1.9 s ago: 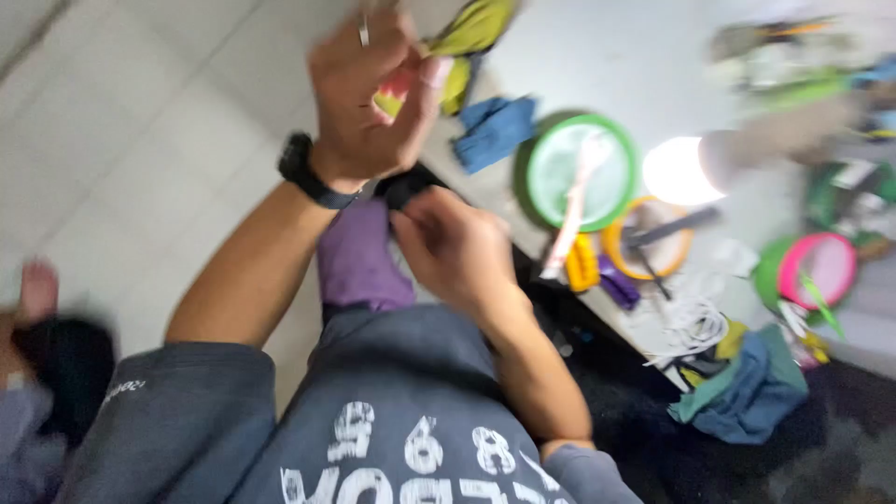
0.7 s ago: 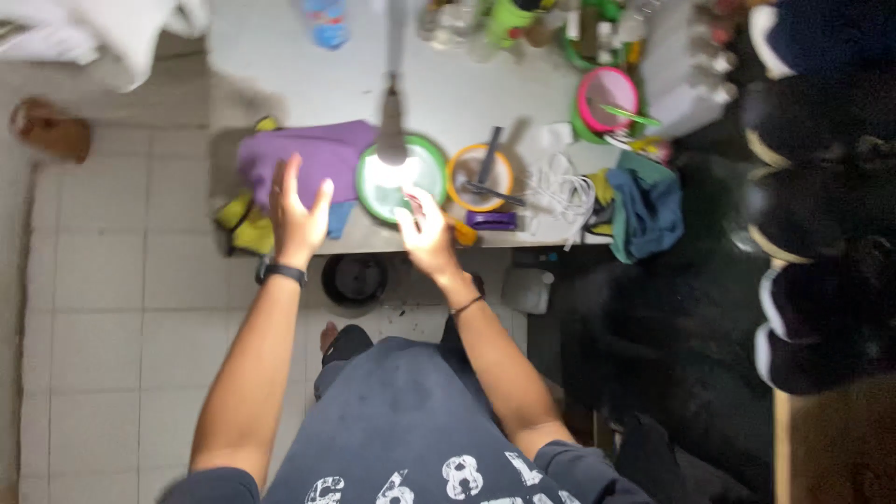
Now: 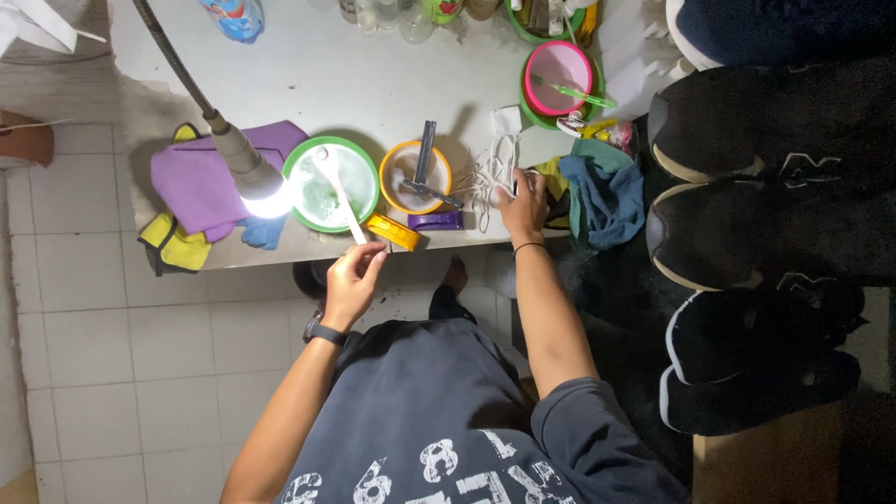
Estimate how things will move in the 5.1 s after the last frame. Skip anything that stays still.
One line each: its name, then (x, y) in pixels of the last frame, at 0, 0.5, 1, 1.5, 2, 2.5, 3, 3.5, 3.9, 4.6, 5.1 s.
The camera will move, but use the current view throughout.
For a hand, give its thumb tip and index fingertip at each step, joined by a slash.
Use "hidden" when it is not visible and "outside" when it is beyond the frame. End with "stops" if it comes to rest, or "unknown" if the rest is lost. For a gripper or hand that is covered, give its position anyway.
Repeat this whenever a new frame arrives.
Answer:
white shoelace: (504, 171) (539, 175) (341, 190) (373, 169) stops
white shoelace: (479, 189) (479, 189) (479, 189) (479, 189) (486, 197) (364, 188) (349, 191) stops
green bowl of soapy water: (330, 183) (330, 183) (330, 183) (331, 197) (334, 198) (332, 188) (341, 195) (347, 193) (350, 190) (387, 164) (387, 164)
orange bowl with black brushes: (416, 178) (416, 178) (416, 178) (416, 178) (416, 178) (416, 178) (416, 178) (431, 179) (458, 152) (464, 145) (464, 145)
purple scrub brush: (435, 221) (435, 221) (435, 221) (435, 221) (435, 221) (435, 221) (435, 221) (435, 221) (435, 221) (446, 230) (499, 188)
left hand: (387, 255)/(387, 245) (359, 235)/(360, 227) (355, 175)/(333, 162) (345, 218)/(327, 187) (351, 229)/(324, 182) (329, 193)/(341, 180) (321, 217)/(286, 198) (322, 223)/(290, 211) (334, 214)/(312, 208) (367, 194)/(348, 184) (355, 248)/(346, 240)
right hand: (498, 190)/(515, 171) (550, 170)/(556, 161) (344, 199)/(333, 164) (498, 184)/(517, 176) (486, 185)/(488, 176) (366, 175)/(364, 161) (472, 183)/(483, 174) (468, 179)/(472, 172) (490, 161)/(496, 155) (457, 235)/(461, 223) (496, 206)/(505, 208)

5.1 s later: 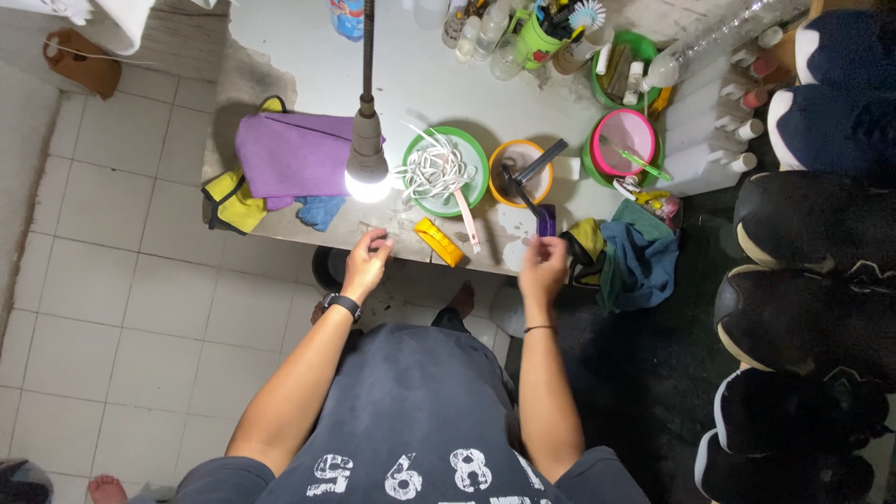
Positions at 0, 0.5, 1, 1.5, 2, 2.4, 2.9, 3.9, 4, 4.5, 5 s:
yellow scrub brush: (440, 242) (436, 240) (440, 234) (432, 231) (385, 212) (378, 134) stops
pink long-handled brush: (463, 209) (476, 202) (454, 202) (454, 202) (470, 184) (472, 191) (460, 186) (490, 183) (492, 184) (498, 208) (492, 212)
left hand: (392, 241)/(384, 232) (456, 246)/(438, 261) (468, 241)/(469, 250) (444, 228)/(446, 242) (396, 190)/(376, 185) (401, 175)/(379, 158) (398, 163)/(389, 150) (417, 159)/(417, 155) (417, 158)/(417, 152) (446, 150)/(444, 148) (439, 136)/(442, 133)
right hand: (535, 239)/(542, 242) (477, 216)/(478, 212) (466, 218)/(464, 211) (470, 219)/(468, 213) (486, 205)/(486, 200) (490, 212)/(490, 209) (474, 208)/(472, 207) (503, 247)/(498, 232) (505, 248)/(497, 234) (510, 245)/(512, 232) (444, 224)/(449, 219)

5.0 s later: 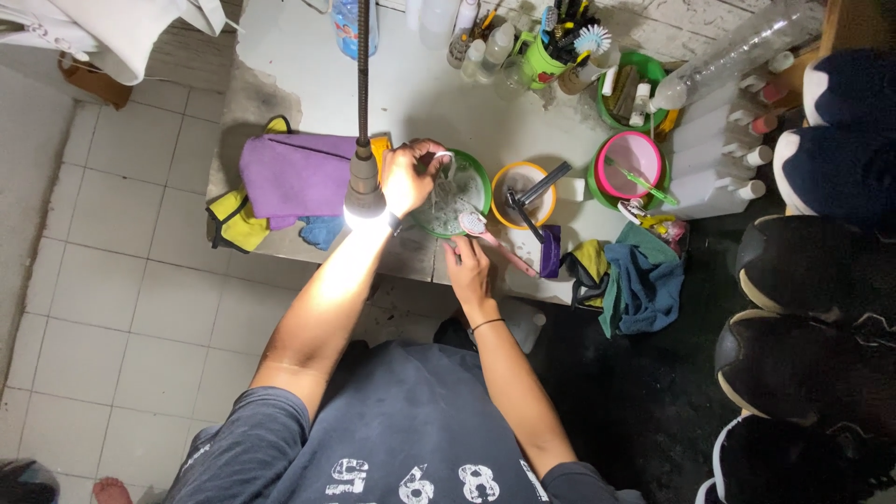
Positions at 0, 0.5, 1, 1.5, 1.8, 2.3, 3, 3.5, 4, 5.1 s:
white shoelace: (445, 182) (441, 175) (449, 181) (471, 166) (468, 176) (478, 182) (478, 197) (486, 171) (543, 156) (475, 171)
left hand: (442, 158)/(445, 155) (443, 158)/(443, 155) (430, 174)/(432, 170) (473, 176)/(478, 172) (461, 180)/(473, 175) (476, 182)/(476, 190) (466, 188)/(479, 187) (472, 181)/(471, 179) (457, 181)/(458, 177) (469, 168)/(471, 166)
right hand: (447, 244)/(452, 239) (426, 200)/(439, 199) (472, 187)/(470, 187) (480, 170)/(483, 175) (475, 174)/(475, 175) (481, 180)/(482, 183) (485, 182)/(490, 193) (512, 170)/(507, 186) (655, 151)/(637, 156) (480, 181)/(483, 185)

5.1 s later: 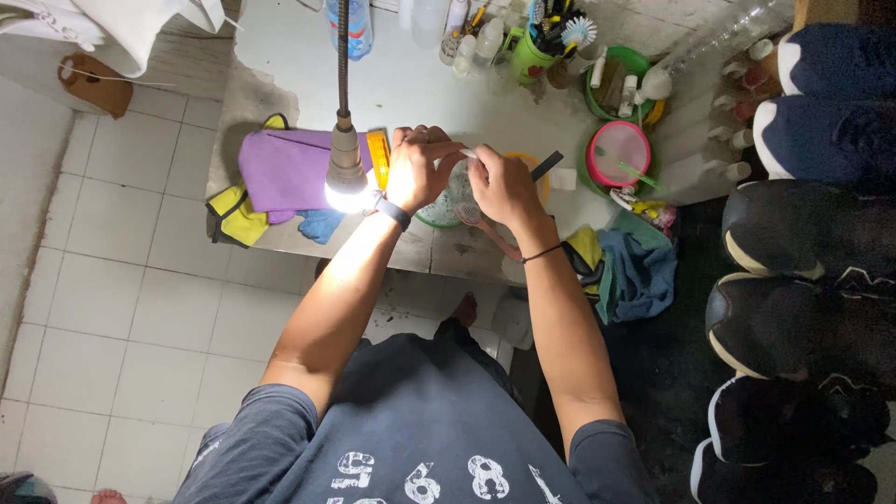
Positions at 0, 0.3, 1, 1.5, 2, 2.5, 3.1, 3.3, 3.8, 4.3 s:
white shoelace: (468, 157) (480, 165) (476, 174) (461, 196) (463, 210) (463, 194) (462, 185) (468, 189) stops
left hand: (461, 154)/(463, 151) (447, 162)/(450, 163) (448, 168)/(448, 167) (449, 177)/(444, 179) (453, 180)/(454, 180) (439, 191)/(437, 188) (434, 194)/(429, 187) (446, 180)/(452, 158) (452, 177)/(452, 181) (439, 182)/(434, 163)
right hand: (473, 166)/(476, 171) (507, 146)/(506, 169) (514, 171)/(530, 196) (442, 185)/(463, 166) (465, 184)/(473, 197) (479, 169)/(480, 180) (482, 162)/(484, 172) (481, 162)/(482, 174) stops

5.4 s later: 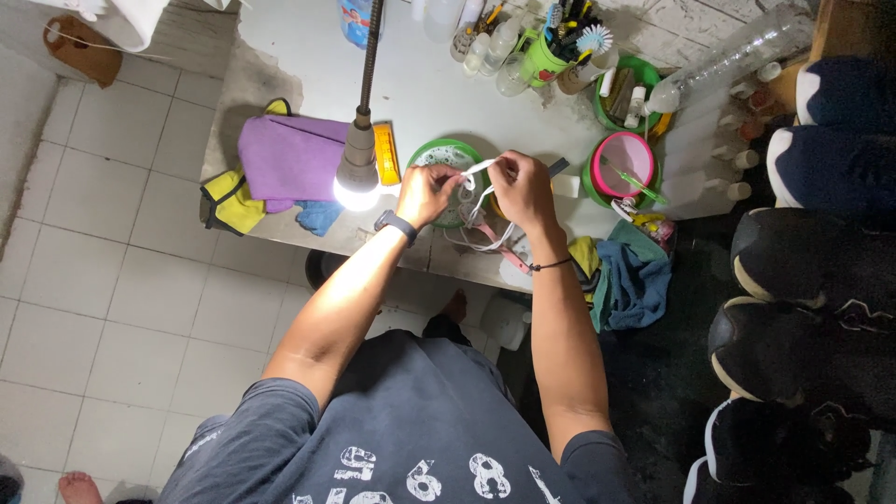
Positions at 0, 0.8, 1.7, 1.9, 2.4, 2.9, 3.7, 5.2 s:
white shoelace: (473, 189) (475, 182) (479, 188) (483, 186) (491, 195) (514, 180) (490, 197) (452, 242)
left hand: (460, 178)/(462, 178) (436, 195)/(436, 185) (464, 190)/(464, 185) (448, 184)/(454, 171) (473, 170)/(475, 170) (456, 172)/(455, 171) (453, 200)/(455, 214) (456, 230)/(462, 226)
right hand: (496, 164)/(495, 178) (511, 160)/(508, 177) (506, 158)/(504, 183) (505, 159)/(505, 184) (514, 169)/(512, 188) (566, 159)/(567, 196) (532, 164)/(528, 196) (456, 214)/(457, 239)

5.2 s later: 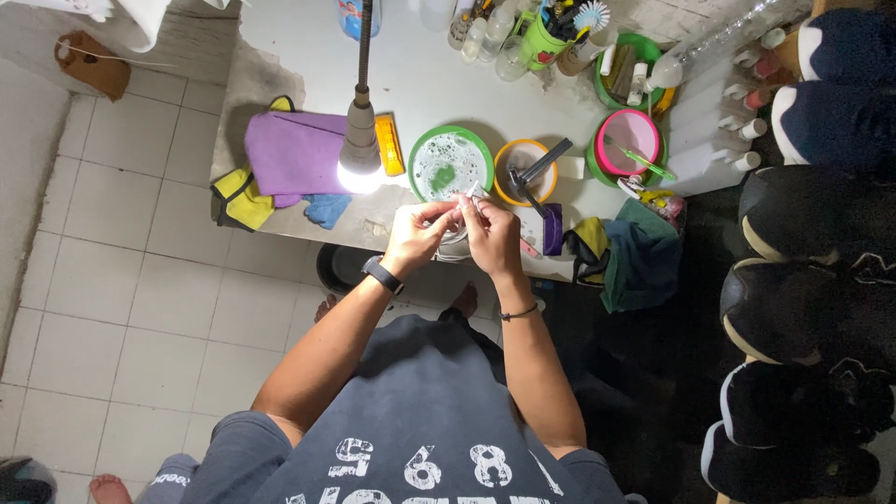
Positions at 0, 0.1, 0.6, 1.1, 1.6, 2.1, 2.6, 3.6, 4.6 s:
left hand: (460, 213)/(466, 209) (452, 200)/(460, 200) (454, 200)/(456, 193) (413, 199)/(423, 190) (403, 220)/(404, 219) (460, 211)/(462, 209) (459, 209)/(456, 210) (462, 217)/(467, 215) (464, 216)/(467, 213)
right hand: (458, 194)/(461, 220) (470, 190)/(472, 222) (461, 206)/(469, 231) (468, 207)/(460, 218) (474, 216)/(461, 223) (460, 220)/(462, 236) (469, 210)/(465, 217) (468, 212)/(466, 183) (474, 208)/(471, 178)

